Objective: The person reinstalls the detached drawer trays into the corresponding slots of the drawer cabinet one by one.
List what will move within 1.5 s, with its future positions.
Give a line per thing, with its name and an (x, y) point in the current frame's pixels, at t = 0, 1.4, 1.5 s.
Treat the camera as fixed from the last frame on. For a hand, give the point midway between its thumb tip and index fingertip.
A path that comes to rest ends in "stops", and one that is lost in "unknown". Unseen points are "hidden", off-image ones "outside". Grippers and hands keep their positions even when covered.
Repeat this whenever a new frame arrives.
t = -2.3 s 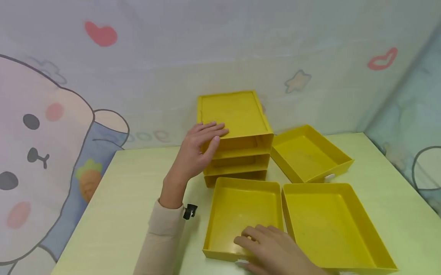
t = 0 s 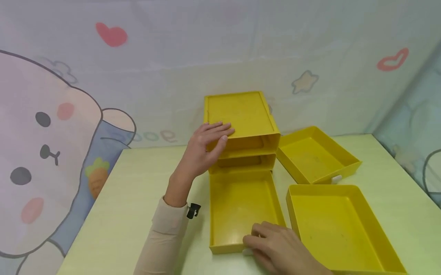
yellow drawer tray: (247, 211) (244, 202) (244, 201)
right hand: (246, 241) (243, 222) (243, 221)

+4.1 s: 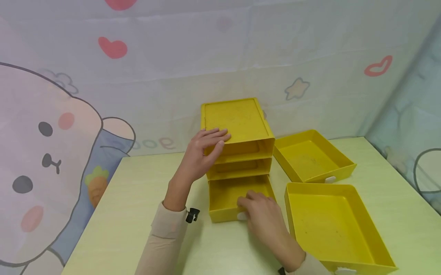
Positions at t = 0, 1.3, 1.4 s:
right hand: (242, 205) (242, 195) (242, 195)

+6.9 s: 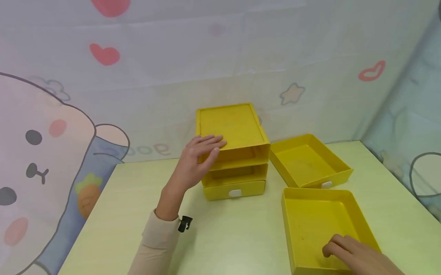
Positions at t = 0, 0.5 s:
right hand: (314, 261) (314, 271)

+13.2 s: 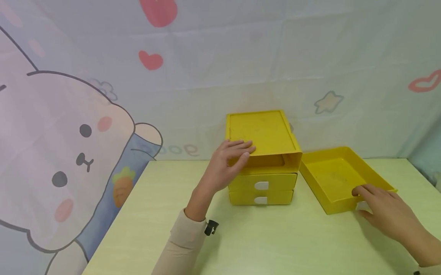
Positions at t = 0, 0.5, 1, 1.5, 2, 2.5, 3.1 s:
yellow drawer tray: (346, 180) (345, 180) (344, 180) (352, 184) (370, 189) (382, 207) (382, 229)
right hand: (345, 202) (349, 199) (348, 199) (351, 203) (367, 211) (378, 234) (375, 260)

